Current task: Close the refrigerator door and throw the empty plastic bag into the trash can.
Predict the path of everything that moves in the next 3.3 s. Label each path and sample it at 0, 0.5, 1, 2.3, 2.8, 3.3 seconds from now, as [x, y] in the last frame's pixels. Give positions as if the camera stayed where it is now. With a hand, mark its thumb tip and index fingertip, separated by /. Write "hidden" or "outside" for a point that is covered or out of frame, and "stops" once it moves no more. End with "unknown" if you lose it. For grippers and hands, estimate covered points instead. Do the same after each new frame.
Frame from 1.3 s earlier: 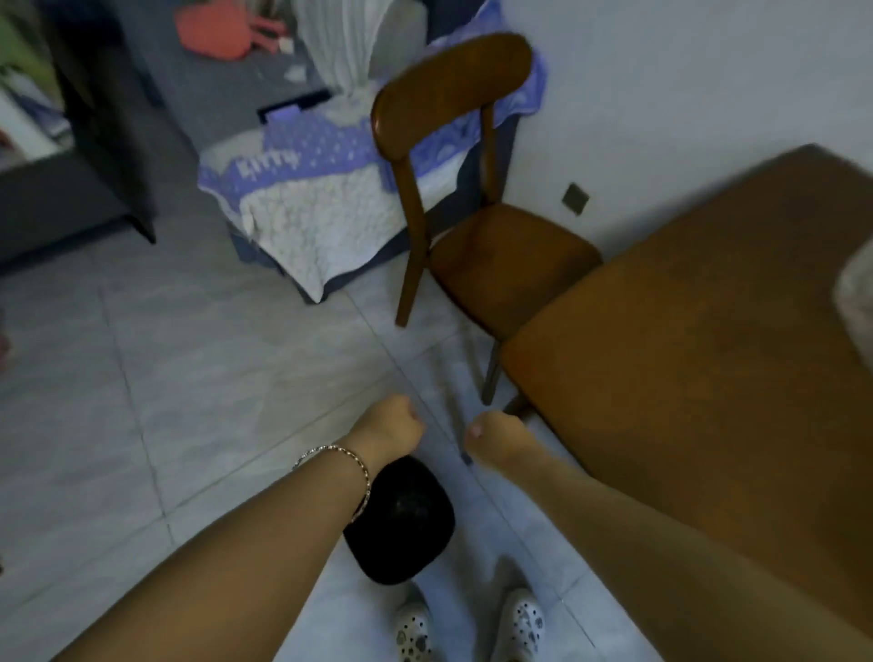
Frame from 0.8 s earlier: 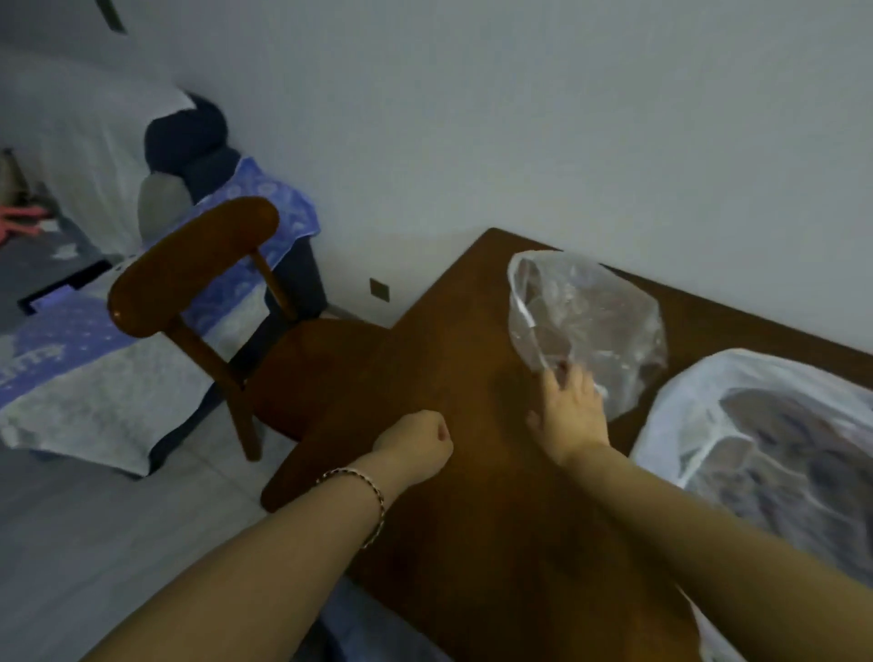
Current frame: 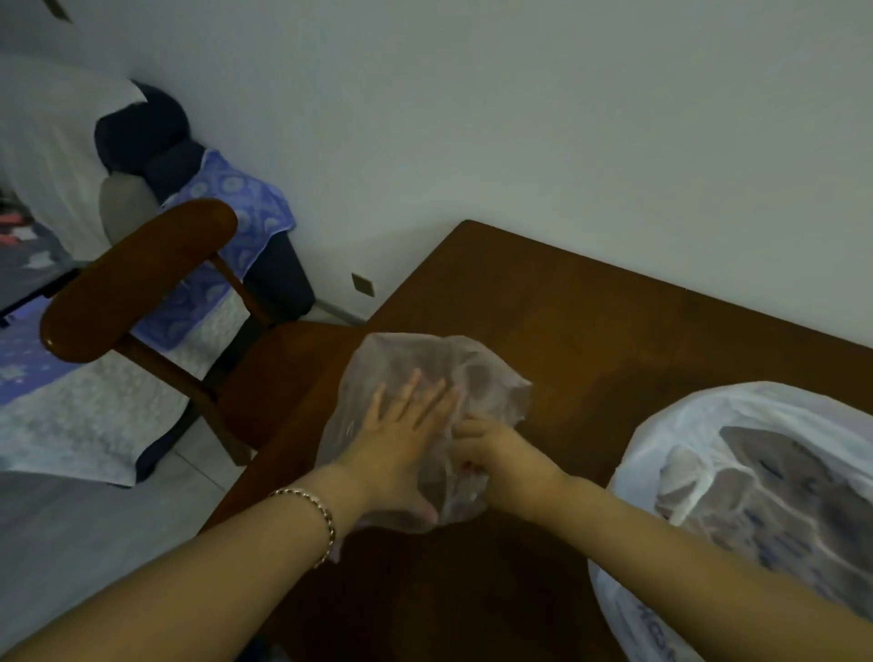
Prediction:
small clear plastic bag: [426, 423] [318, 541] [249, 654] hidden hidden hidden
large white printed plastic bag: [753, 494] [753, 494] [753, 494] [753, 494] [753, 494] [810, 518]
right hand: [453, 470]/[439, 468] outside/[131, 610] outside outside outside/[564, 602] outside

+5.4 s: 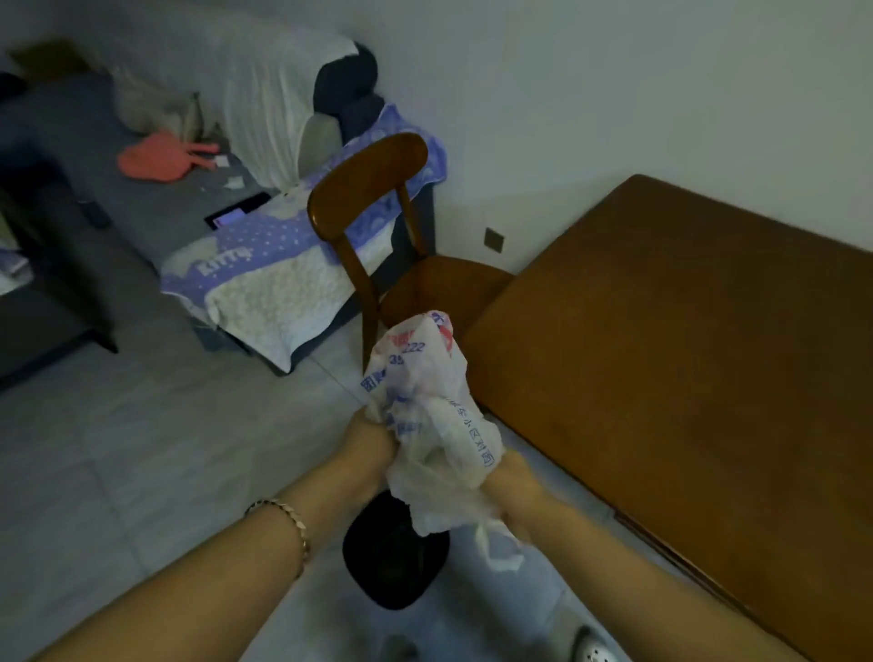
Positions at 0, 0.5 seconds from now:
large white printed plastic bag: [431, 420] [387, 483]
left hand: [393, 405]/[413, 398] [394, 521]/[394, 489]
right hand: [454, 466]/[447, 456] [399, 496]/[408, 505]

